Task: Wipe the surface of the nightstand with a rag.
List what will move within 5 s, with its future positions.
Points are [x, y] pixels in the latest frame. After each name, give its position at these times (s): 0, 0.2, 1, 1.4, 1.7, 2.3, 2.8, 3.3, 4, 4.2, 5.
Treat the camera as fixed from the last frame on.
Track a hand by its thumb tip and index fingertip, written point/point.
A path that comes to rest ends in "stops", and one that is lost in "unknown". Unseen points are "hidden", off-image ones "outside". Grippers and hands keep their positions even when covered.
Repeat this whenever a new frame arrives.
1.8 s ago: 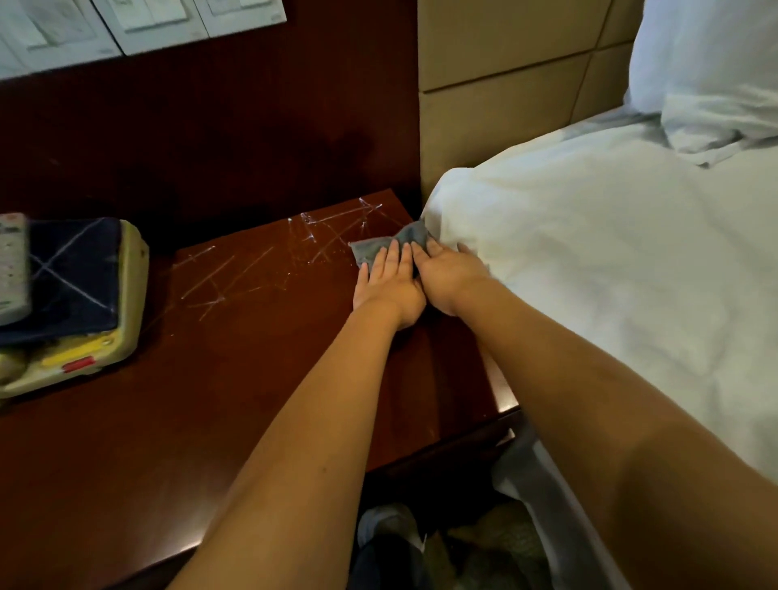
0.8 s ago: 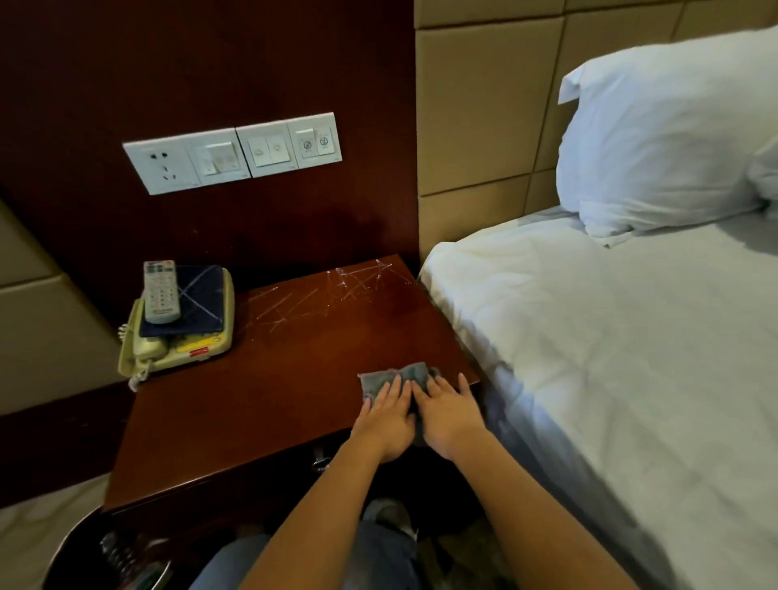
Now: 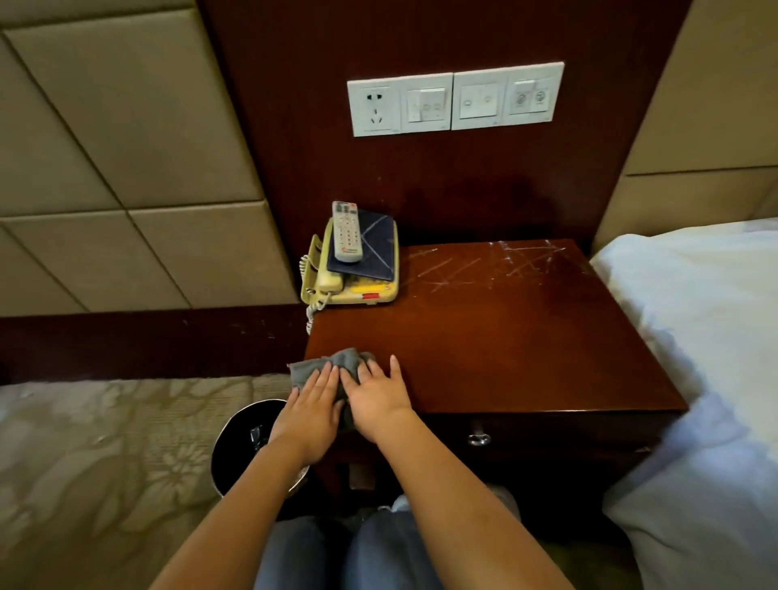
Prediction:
gray rag: [332, 376] [316, 369] [493, 354] [631, 350] [627, 336] [396, 313] [327, 326] [323, 384] [544, 378] [585, 377] [628, 355]
left hand: [342, 395]/[334, 361] [319, 389]/[314, 356] [507, 375]/[498, 340] [645, 370]/[636, 336] [640, 356]/[634, 325] [402, 332]/[398, 306] [330, 346]/[327, 319] [327, 420]/[319, 376] [555, 404]/[552, 359] [598, 403]/[595, 361] [633, 368]/[622, 337]
right hand: [355, 402]/[342, 363] [329, 395]/[321, 357] [513, 388]/[506, 345] [648, 375]/[645, 344] [642, 360]/[644, 328] [405, 335]/[405, 306] [335, 349]/[334, 319] [333, 404]/[325, 370] [567, 405]/[556, 367] [609, 403]/[599, 366] [645, 373]/[643, 341]

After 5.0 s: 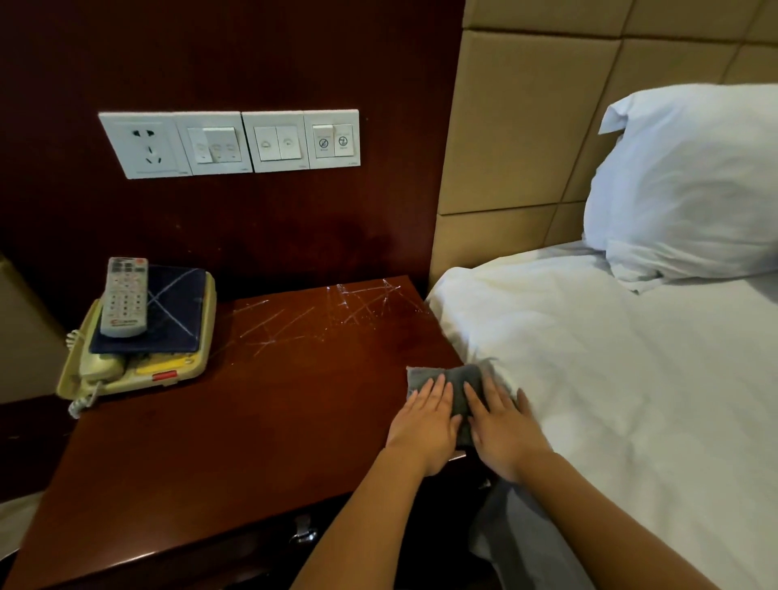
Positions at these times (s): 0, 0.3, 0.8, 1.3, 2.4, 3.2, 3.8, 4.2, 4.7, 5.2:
gray rag: [453, 395] [430, 421] [424, 421] [408, 358] [388, 326] [392, 319] [387, 276] [379, 316] [354, 377] [347, 336]
left hand: [457, 410]/[448, 376] [437, 439]/[426, 401] [437, 435]/[422, 398] [415, 372]/[408, 343] [394, 338]/[387, 315] [396, 329]/[391, 307] [389, 287]/[384, 271] [380, 327]/[375, 304] [358, 394]/[351, 361] [351, 349]/[344, 324]
right hand: [468, 412]/[466, 377] [465, 474]/[463, 444] [440, 449]/[431, 403] [416, 375]/[415, 346] [393, 341]/[398, 316] [395, 331]/[396, 310] [391, 290]/[393, 272] [382, 333]/[382, 308] [360, 404]/[359, 364] [350, 354]/[350, 328]

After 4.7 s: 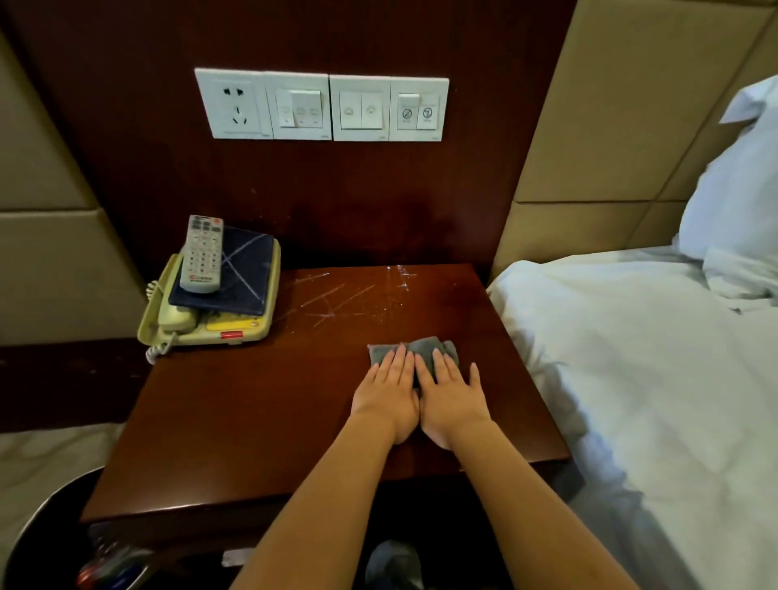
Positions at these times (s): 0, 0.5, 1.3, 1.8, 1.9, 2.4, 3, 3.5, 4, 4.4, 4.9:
gray rag: [413, 362] [407, 320] [399, 273] [431, 340] [437, 343] [443, 292] [440, 273] [409, 341] [401, 314] [398, 266] [387, 292]
left hand: [417, 380]/[411, 346] [411, 333]/[404, 307] [402, 285]/[396, 265] [435, 355]/[428, 323] [440, 361]/[434, 328] [445, 304]/[443, 283] [442, 285]/[437, 265] [414, 361]/[407, 329] [405, 328]/[398, 303] [399, 273]/[394, 259] [391, 305]/[382, 282]
right hand: [417, 391]/[418, 350] [408, 338]/[410, 312] [405, 288]/[405, 270] [434, 361]/[437, 330] [438, 366]/[442, 335] [442, 306]/[448, 286] [441, 287]/[443, 268] [412, 363]/[413, 332] [404, 331]/[404, 307] [401, 274]/[402, 260] [392, 306]/[393, 286]

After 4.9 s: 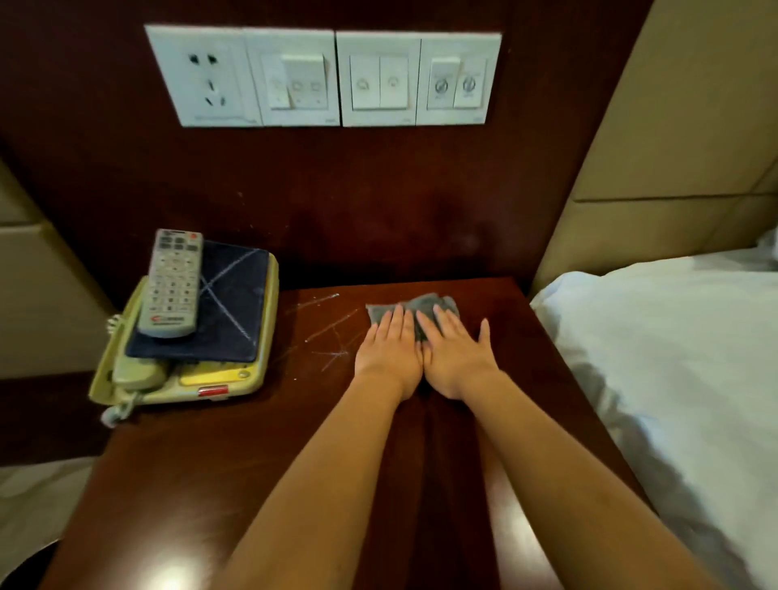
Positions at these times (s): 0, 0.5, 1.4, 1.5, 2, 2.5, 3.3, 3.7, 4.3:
gray rag: [413, 317] [383, 446] [364, 286] [364, 282] [357, 343] [319, 492] [339, 301] [346, 293] [366, 455]
left hand: [419, 336]/[406, 305] [381, 491]/[374, 424] [366, 299]/[356, 275] [366, 294]/[356, 272] [357, 363]/[345, 326] [307, 543]/[305, 465] [339, 320]/[323, 292] [346, 309]/[331, 282] [351, 502]/[349, 435]
right hand: [420, 337]/[420, 309] [390, 497]/[381, 423] [368, 300]/[367, 276] [367, 295]/[367, 272] [360, 367]/[359, 328] [321, 544]/[315, 463] [348, 315]/[337, 290] [353, 304]/[347, 281] [368, 492]/[364, 434]

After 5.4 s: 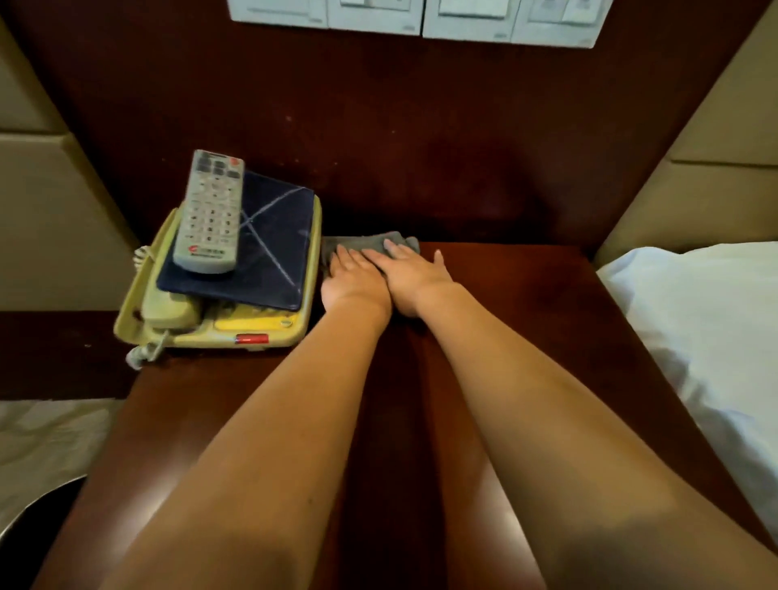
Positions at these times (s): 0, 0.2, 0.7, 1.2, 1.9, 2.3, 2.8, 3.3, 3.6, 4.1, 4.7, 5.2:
gray rag: [370, 254] [375, 241] [458, 253] [562, 249] [621, 335] [715, 479] [679, 548] [414, 557] [188, 561] [153, 536] [237, 379] [159, 394]
left hand: [365, 281]/[348, 237] [371, 260]/[355, 225] [454, 266]/[437, 237] [571, 260]/[557, 234] [629, 364]/[623, 320] [727, 527]/[708, 450] outside/[652, 503] outside/[390, 508] outside/[163, 515] [166, 571]/[175, 478] [243, 400]/[248, 349] [120, 413]/[160, 395]
right hand: [386, 280]/[364, 244] [389, 259]/[371, 229] [461, 266]/[451, 244] [567, 262]/[562, 240] [638, 372]/[635, 326] [743, 539]/[731, 461] outside/[664, 502] outside/[405, 506] outside/[189, 508] outside/[179, 487] [247, 425]/[251, 354] [114, 471]/[128, 380]

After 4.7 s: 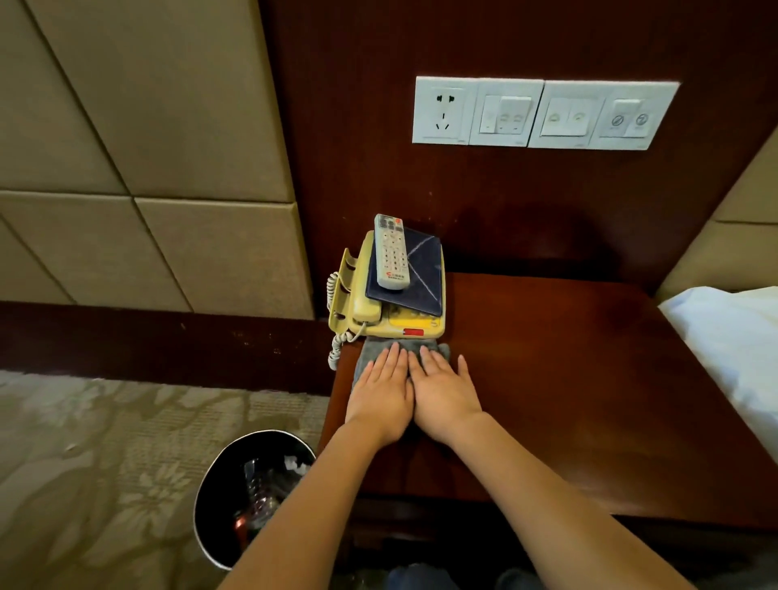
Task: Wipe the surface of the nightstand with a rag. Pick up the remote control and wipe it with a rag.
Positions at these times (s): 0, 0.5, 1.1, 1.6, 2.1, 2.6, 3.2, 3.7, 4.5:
gray rag: [402, 359] [356, 364] [332, 428] [353, 465] [583, 460] [599, 470] [502, 471] [456, 441] [504, 341]
left hand: [409, 371]/[405, 341] [336, 373]/[349, 367] [307, 470]/[333, 467] [366, 461]/[370, 432] [607, 471]/[596, 430] [591, 527]/[607, 452] [483, 426]/[485, 454] [471, 463]/[479, 430] [433, 282]/[375, 248]
right hand: [412, 387]/[409, 344] [337, 405]/[340, 353] [317, 491]/[307, 429] [387, 511]/[378, 445] [615, 519]/[598, 452] [624, 512]/[615, 486] [580, 401]/[530, 434] [462, 401]/[454, 393] [540, 300]/[514, 307]

